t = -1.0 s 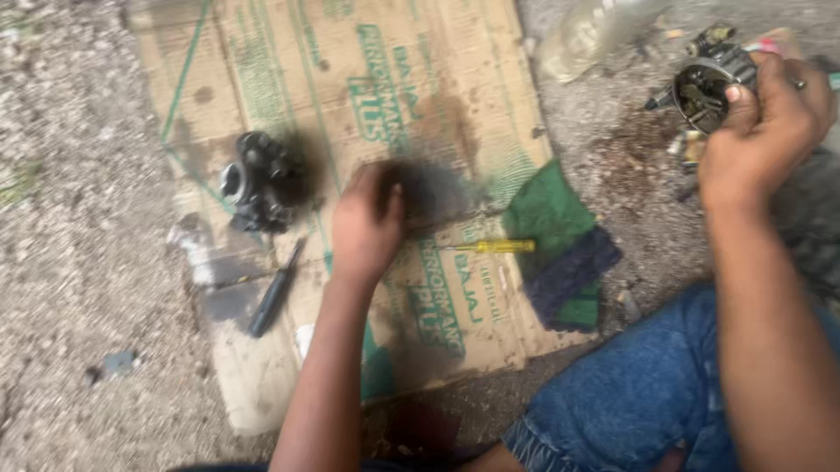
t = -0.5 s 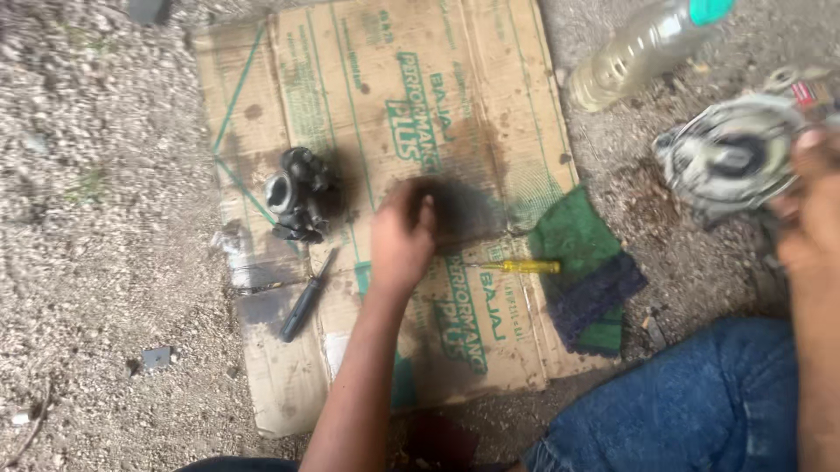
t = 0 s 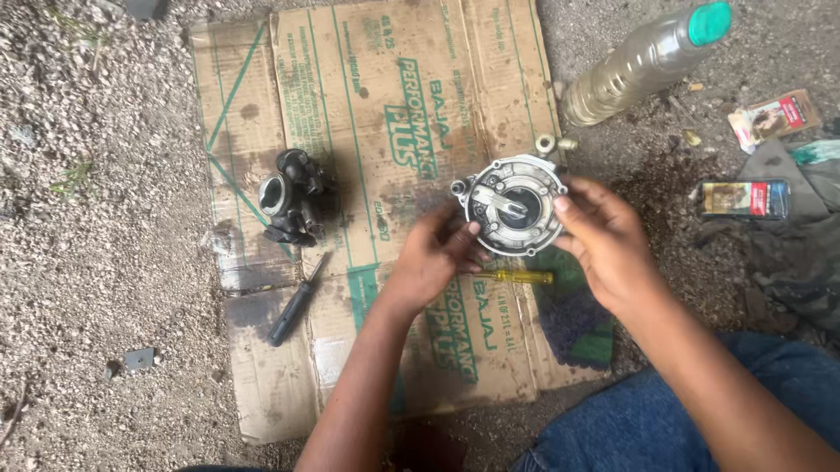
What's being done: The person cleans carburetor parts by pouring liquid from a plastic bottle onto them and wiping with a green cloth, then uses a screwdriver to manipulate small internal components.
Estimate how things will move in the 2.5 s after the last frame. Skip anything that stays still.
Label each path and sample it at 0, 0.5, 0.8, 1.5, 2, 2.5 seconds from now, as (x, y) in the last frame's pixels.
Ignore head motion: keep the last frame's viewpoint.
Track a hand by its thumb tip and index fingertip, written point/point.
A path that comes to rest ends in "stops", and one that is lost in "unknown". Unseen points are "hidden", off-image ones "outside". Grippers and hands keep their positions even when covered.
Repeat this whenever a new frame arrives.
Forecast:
round metal carburetor housing: (517, 206) (498, 197) (473, 195) (464, 197) (481, 204) (485, 194)
green cloth with dark blue trim: (572, 308) (572, 308) (575, 310) (431, 203) (456, 190) (473, 233)
yellow-handled screwdriver: (516, 275) (516, 275) (535, 263) hidden hidden (558, 221)
left hand: (477, 225)/(471, 202) (459, 215)/(457, 196) (437, 209)/(432, 199) (442, 203)/(422, 206) (453, 197)/(448, 186) (445, 194)/(447, 177)
right hand: (559, 205)/(553, 190) (546, 214)/(540, 182) (567, 250)/(578, 243) (492, 203)/(487, 192) (513, 179)/(516, 176) (469, 233)/(474, 227)

